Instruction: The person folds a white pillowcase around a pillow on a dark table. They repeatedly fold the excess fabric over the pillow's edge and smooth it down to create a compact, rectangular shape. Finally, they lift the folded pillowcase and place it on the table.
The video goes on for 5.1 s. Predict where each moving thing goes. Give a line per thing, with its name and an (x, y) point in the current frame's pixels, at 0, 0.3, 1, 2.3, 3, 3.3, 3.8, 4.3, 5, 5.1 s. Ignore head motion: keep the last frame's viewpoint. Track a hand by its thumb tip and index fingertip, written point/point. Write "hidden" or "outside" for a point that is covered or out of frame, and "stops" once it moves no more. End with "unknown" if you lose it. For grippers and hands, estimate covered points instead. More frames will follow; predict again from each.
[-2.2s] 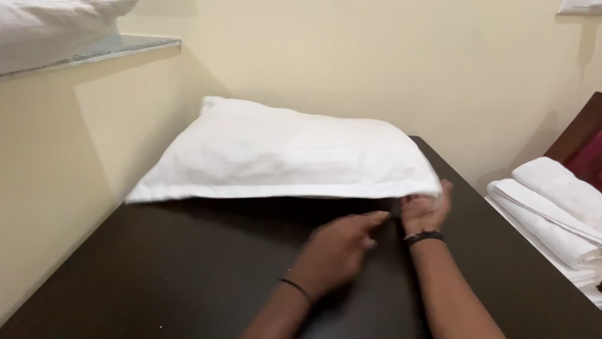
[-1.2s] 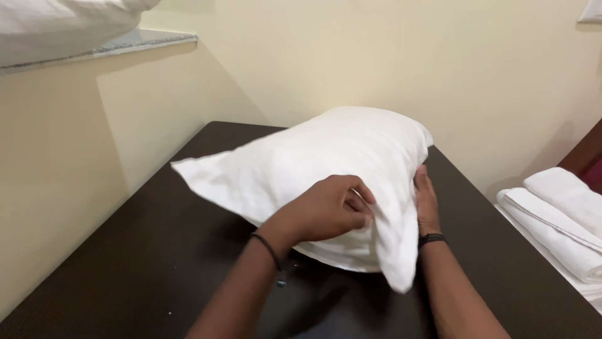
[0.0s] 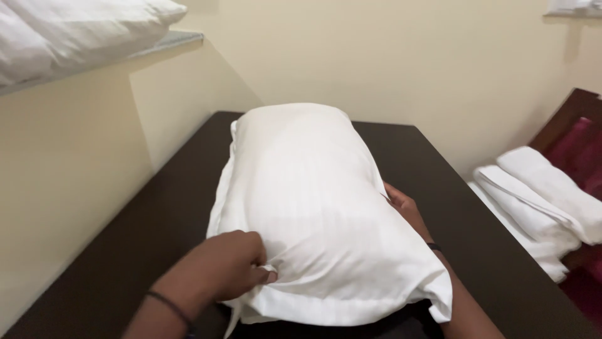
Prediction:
white pillow in a white pillowcase: (309, 202) (304, 195) (299, 229) (299, 263) (347, 239) (353, 264) (313, 241) (313, 247) (305, 245) (302, 261)
left hand: (271, 276)/(254, 266) outside/(265, 244) (280, 239)/(269, 241) (212, 175)/(257, 168) outside/(376, 236) outside/(275, 232) outside/(218, 252) (204, 329)/(202, 280) (166, 279)/(166, 269) (190, 281)/(183, 261)
right hand: (375, 198)/(372, 181) (418, 205)/(421, 189) (352, 251)/(370, 263) outside/(323, 254) (433, 285)/(414, 264) (478, 246)/(467, 240) (333, 332)/(351, 242) outside/(270, 259) outside/(278, 301) outside/(271, 305)

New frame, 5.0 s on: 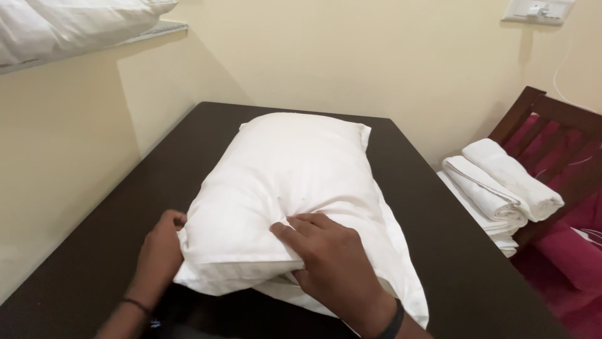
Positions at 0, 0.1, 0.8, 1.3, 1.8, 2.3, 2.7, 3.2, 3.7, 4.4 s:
white pillow in a white pillowcase: (296, 200) (294, 200) (293, 208) (298, 207) (302, 211) (301, 207) (307, 212) (302, 206) (302, 204) (297, 214)
left hand: (176, 230)/(176, 223) (199, 228)/(193, 213) (195, 253)/(202, 241) (215, 265)/(227, 239) (222, 263)/(227, 236) (223, 267)/(228, 232) (222, 269)/(229, 238) (234, 251)/(233, 223) (218, 239)/(205, 208) (261, 286)/(261, 234)
right hand: (295, 260)/(275, 226) (290, 267)/(270, 229) (387, 286)/(387, 251) (397, 249)/(394, 246) (399, 251)/(386, 238) (407, 263)/(391, 247) (402, 245)/(387, 230) (390, 261)/(380, 222) (411, 239)/(397, 229) (386, 240)/(377, 220)

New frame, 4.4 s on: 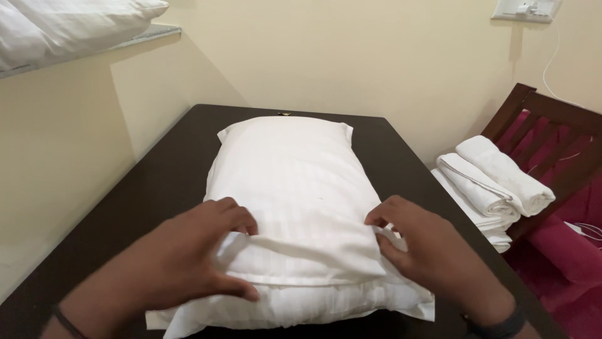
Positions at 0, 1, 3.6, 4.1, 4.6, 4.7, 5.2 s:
left hand: (256, 288)/(256, 237) (212, 238)/(196, 238) unknown
right hand: (380, 241)/(371, 221) (385, 234)/(390, 235) (299, 198)/(308, 199) (300, 198)/(309, 199) (301, 199)/(310, 198) (310, 200)/(322, 192) (366, 210)/(367, 213)

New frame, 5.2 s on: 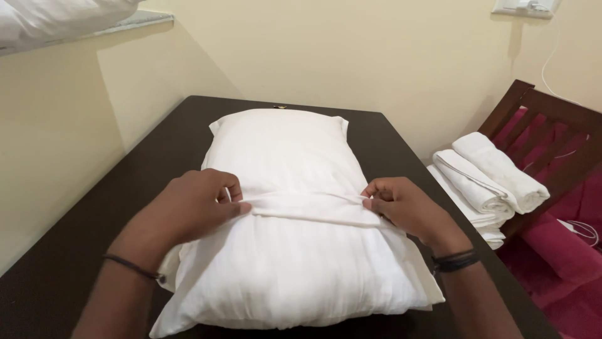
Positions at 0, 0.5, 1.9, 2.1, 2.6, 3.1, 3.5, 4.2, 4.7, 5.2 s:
white pillow in a white pillowcase: (287, 209) (286, 208) (288, 206) (289, 203) (287, 210) (294, 219) (299, 224) (295, 224) (295, 215) (291, 215)
left hand: (248, 211)/(232, 207) (269, 203)/(246, 199) (210, 216)/(207, 218) (204, 199)/(214, 202) (215, 188)/(202, 209) (277, 191)/(268, 201) (276, 196)/(262, 210) (243, 213)/(227, 215) (288, 208)/(278, 199) (249, 194)/(255, 194)
right hand: (361, 203)/(362, 207) (350, 188)/(367, 187) (377, 212)/(370, 213) (375, 201)/(364, 201) (364, 193)/(369, 198) (339, 188)/(341, 197) (344, 202)/(355, 217) (340, 219)/(359, 215) (330, 192)/(337, 188) (354, 206)/(358, 200)

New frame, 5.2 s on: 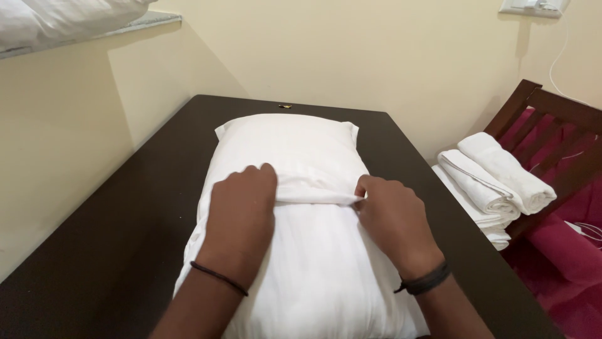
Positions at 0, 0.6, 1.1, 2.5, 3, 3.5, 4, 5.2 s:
left hand: (256, 193)/(261, 193) (242, 179)/(243, 199) (205, 243)/(207, 237) (216, 229)/(228, 220) (215, 193)/(214, 181) (286, 184)/(284, 169) (276, 190)/(284, 185) (224, 201)/(222, 208)
right hand: (358, 206)/(362, 201) (349, 193)/(345, 205) (383, 251)/(369, 244) (380, 206)/(368, 210) (351, 183)/(364, 192) (338, 186)/(338, 175) (330, 180)/(329, 182) (374, 215)/(372, 219)

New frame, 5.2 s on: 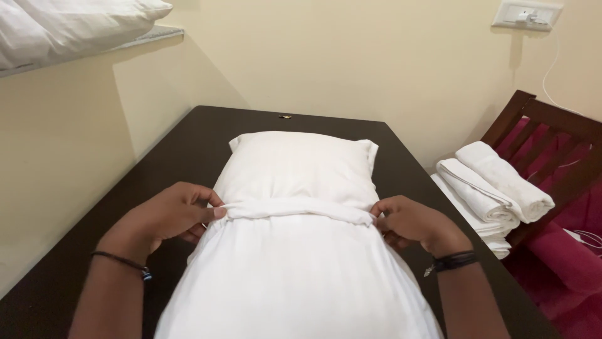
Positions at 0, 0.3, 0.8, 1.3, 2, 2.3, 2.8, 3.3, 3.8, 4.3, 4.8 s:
white pillow in a white pillowcase: (296, 228) (294, 227) (291, 227) (301, 227) (289, 228) (286, 231) (291, 228) (294, 229) (292, 243) (288, 241) (287, 239)
left hand: (227, 210)/(224, 217) (241, 200)/(236, 218) (210, 250)/(221, 241) (192, 216)/(213, 210) (291, 218)/(287, 183) (263, 200)/(220, 184) (242, 209)/(230, 200) (263, 200)/(257, 211) (289, 213)/(257, 235) (207, 253)/(197, 246) (202, 216)/(217, 221)
right hand: (373, 222)/(371, 227) (368, 216)/(359, 222) (388, 245)/(374, 242) (388, 210)/(390, 201) (280, 203)/(280, 186) (304, 209)/(356, 209) (323, 222)/(364, 227) (342, 208)/(345, 208) (336, 212)/(356, 238) (370, 243)/(366, 243) (366, 204)/(346, 208)

